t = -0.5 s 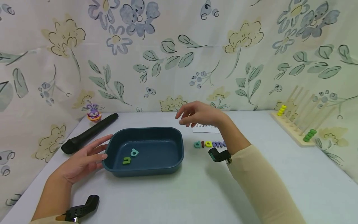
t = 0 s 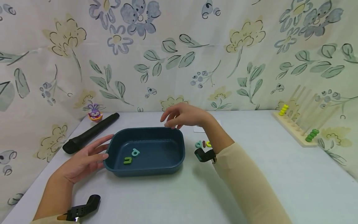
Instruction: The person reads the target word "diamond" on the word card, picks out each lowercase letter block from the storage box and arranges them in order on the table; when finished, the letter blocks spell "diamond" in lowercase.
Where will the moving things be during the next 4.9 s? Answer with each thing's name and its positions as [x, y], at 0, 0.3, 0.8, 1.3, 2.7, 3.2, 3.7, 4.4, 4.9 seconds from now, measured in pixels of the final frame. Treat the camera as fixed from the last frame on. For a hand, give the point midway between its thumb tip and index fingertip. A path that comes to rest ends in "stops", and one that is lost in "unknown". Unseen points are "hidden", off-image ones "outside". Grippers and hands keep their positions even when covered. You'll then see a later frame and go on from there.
green letter n block: [128, 161] [128, 161] [128, 161] [128, 161] [129, 161] [129, 159] [126, 150] [129, 142] [135, 133]
right hand: [162, 124] [154, 127] [143, 134] [134, 144] [129, 163] [128, 161] [125, 151] [126, 145] [133, 137]

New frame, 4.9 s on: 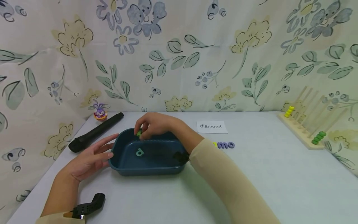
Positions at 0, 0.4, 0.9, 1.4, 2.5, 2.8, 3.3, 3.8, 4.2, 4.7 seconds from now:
green letter n block: [139, 133] [146, 130] [158, 130] [170, 130] [199, 135] [204, 137] [217, 134] [228, 136] [236, 136] [240, 141]
right hand: [137, 137] [144, 132] [156, 130] [168, 130] [195, 139] [201, 139] [216, 137] [229, 139] [236, 140] [240, 143]

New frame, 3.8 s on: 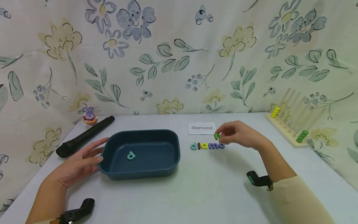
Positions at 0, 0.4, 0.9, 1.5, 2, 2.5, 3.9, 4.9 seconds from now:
green letter n block: [218, 136] [225, 136] [229, 142] [228, 144] stops
right hand: [218, 140] [225, 140] [229, 144] [229, 147] [229, 147] [229, 143] [196, 123] [170, 122]

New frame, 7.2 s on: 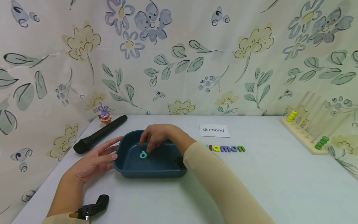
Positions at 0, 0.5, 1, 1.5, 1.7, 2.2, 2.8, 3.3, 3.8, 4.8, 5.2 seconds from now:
teal letter d block: [143, 155] [143, 155] [143, 155] [143, 155] [145, 151] [145, 145] [150, 136] [160, 132] [174, 129] [205, 128] [217, 131]
right hand: [143, 149] [143, 153] [143, 156] [143, 155] [144, 153] [145, 145] [150, 137] [161, 133] [174, 129] [205, 130] [218, 132]

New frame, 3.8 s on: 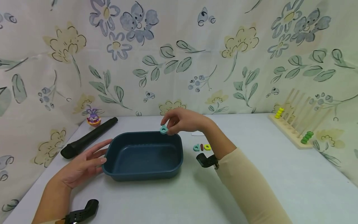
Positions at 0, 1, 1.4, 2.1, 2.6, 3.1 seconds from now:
teal letter d block: [164, 129] [194, 128] [207, 130] [231, 133] [239, 140] [238, 145]
right hand: [164, 130] [194, 129] [208, 131] [232, 135] [239, 141] [240, 145]

